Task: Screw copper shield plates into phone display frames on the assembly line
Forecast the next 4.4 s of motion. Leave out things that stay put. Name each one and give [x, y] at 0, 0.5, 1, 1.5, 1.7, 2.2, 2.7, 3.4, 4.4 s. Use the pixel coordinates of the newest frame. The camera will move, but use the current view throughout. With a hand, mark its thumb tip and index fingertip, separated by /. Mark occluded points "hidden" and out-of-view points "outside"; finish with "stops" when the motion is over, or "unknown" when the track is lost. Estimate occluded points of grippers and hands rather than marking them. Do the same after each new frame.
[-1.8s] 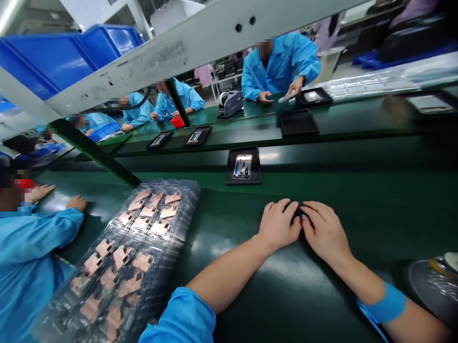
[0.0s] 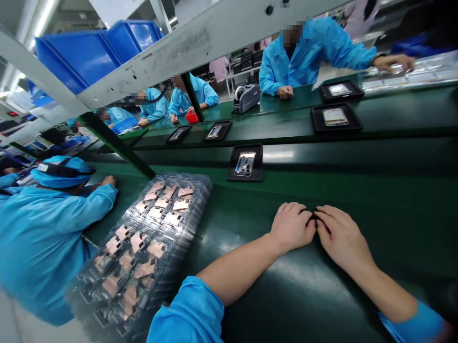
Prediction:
left hand: [313, 222]/[311, 218] [312, 213]/[314, 209] [313, 212]/[313, 208] [309, 214]/[313, 209] [307, 215]/[312, 210] [307, 215]/[312, 210] [308, 214]/[316, 213] [308, 214]/[315, 214] [310, 222]/[311, 219]
right hand: [317, 222]/[308, 214] [319, 215]/[309, 207] [317, 215]/[310, 205] [319, 217]/[309, 207] [318, 218]/[308, 209] [320, 216]/[312, 202] [318, 216]/[310, 203] [317, 216]/[308, 204] [312, 227]/[305, 214]

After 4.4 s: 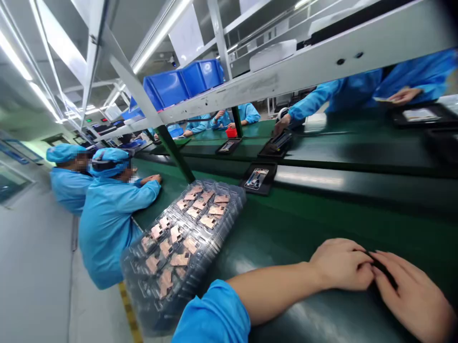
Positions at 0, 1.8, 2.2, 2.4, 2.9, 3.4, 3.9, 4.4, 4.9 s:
copper shield plate: hidden hidden hidden hidden hidden hidden [171, 238] [250, 263] [396, 309]
left hand: [371, 267]/[373, 264] outside unknown
right hand: [374, 274]/[365, 255] [348, 264]/[345, 260] [359, 326]/[340, 305] [370, 297]/[359, 279] [346, 306]/[347, 312] [357, 306]/[354, 315] [357, 303]/[349, 307] [379, 310]/[357, 294] outside/[409, 325]

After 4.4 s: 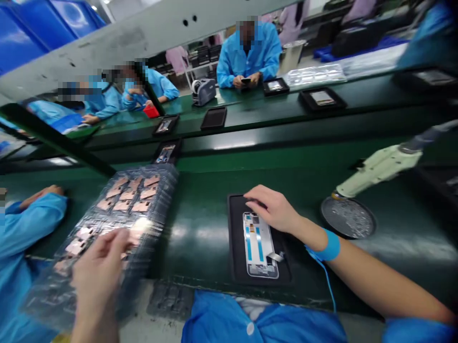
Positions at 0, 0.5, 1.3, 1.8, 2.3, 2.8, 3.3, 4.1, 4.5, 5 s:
black tray with phone display frame: [258, 240] [257, 236] [257, 235] [257, 236] [256, 237] [256, 235] [265, 231] [275, 227] stops
pale green electric screwdriver: [379, 168] [379, 168] [379, 168] [379, 168] [379, 168] [379, 168] [379, 168] [387, 172] stops
copper shield plate: [178, 224] [263, 202] [254, 218] [255, 218] [254, 220] [253, 219] [278, 208] stops
right hand: [248, 205]/[241, 203] [269, 206]/[261, 205] [257, 218]/[254, 218] [263, 228]/[254, 217] [260, 229]/[253, 218] [258, 230]/[249, 222] [347, 190]/[412, 173] [357, 167]/[369, 163] stops

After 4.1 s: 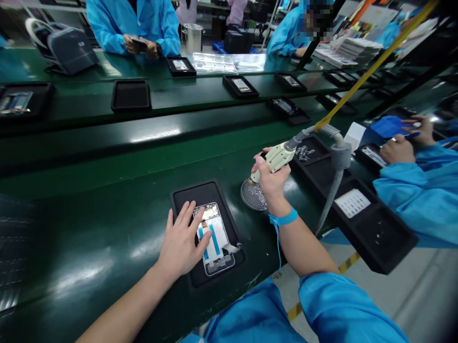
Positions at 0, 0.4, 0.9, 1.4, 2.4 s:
pale green electric screwdriver: [276, 159] [275, 160] [276, 159] [278, 168] [208, 198]
left hand: [209, 230]/[205, 209] [208, 230]/[208, 212] [208, 230]/[208, 212] [210, 230]/[211, 212] [213, 233]/[213, 216]
right hand: [258, 157]/[264, 152] [258, 158]/[264, 153] [257, 158]/[263, 153] [257, 165]/[263, 157] [196, 200]/[202, 187]

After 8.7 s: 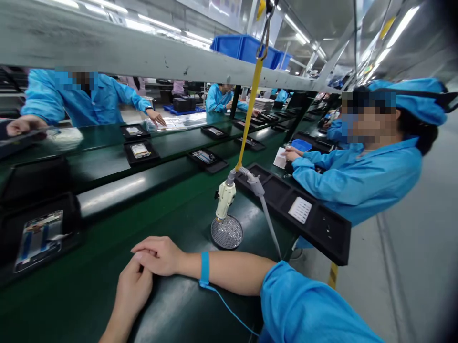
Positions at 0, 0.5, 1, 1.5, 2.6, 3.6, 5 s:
left hand: [154, 256]/[157, 255] [152, 255]/[155, 256] [154, 255]/[161, 257] [158, 262]/[167, 260] [159, 264]/[167, 263] [154, 257]/[164, 258] [146, 261]/[154, 255]
right hand: [137, 258]/[131, 256] [137, 256]/[132, 255] [143, 255]/[136, 258] [145, 264]/[144, 263] [146, 265]/[146, 264] [143, 258]/[137, 263] [151, 250]/[149, 253]

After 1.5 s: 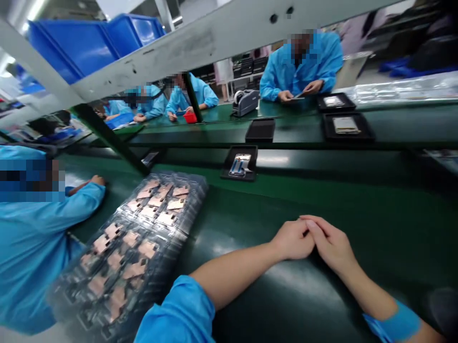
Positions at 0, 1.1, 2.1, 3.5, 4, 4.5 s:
left hand: [314, 233]/[320, 239] [314, 236]/[319, 241] [316, 227]/[322, 235] [309, 223]/[315, 225] [394, 220]/[389, 200] [393, 195]/[384, 187]
right hand: [306, 225]/[298, 221] [306, 225]/[298, 223] [309, 219]/[299, 218] [315, 219]/[304, 217] [271, 256]/[259, 243] unknown

